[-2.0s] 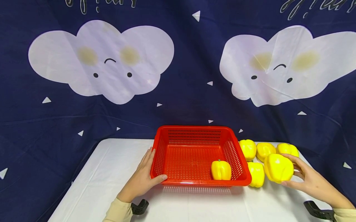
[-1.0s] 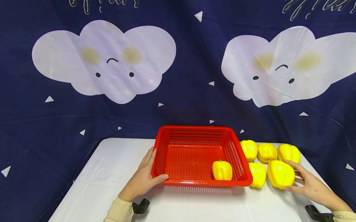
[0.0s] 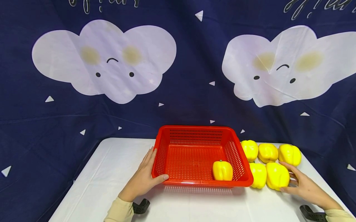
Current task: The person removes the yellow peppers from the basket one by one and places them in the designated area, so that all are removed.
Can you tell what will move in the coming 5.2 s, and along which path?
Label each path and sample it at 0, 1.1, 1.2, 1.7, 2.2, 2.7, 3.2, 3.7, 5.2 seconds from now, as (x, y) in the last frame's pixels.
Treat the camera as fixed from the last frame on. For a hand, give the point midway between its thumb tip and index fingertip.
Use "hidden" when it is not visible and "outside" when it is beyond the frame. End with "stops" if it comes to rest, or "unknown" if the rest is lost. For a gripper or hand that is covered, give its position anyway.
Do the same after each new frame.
right hand: (281, 176) (282, 167) (281, 165) (269, 160) (253, 154) (240, 150) (229, 153) (224, 160) (223, 172)

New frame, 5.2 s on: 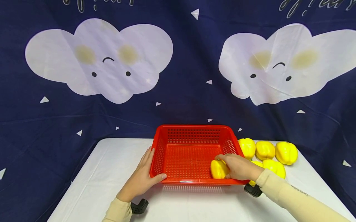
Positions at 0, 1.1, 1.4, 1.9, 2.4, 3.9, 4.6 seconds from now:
yellow bell pepper: (220, 170) (218, 165) (218, 163) (224, 160) (233, 158) (261, 159) (274, 163)
right hand: (221, 170) (219, 164) (220, 163) (227, 159) (237, 158) (265, 160) (278, 163)

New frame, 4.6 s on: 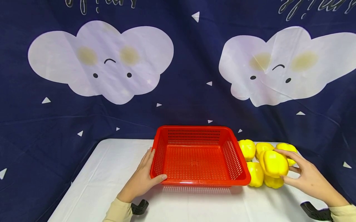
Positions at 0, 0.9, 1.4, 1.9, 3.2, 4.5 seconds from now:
yellow bell pepper: (274, 164) (291, 169) (298, 169) (301, 171) (298, 177) (296, 177)
right hand: (278, 164) (296, 171) (304, 171) (308, 172) (301, 177) (298, 176)

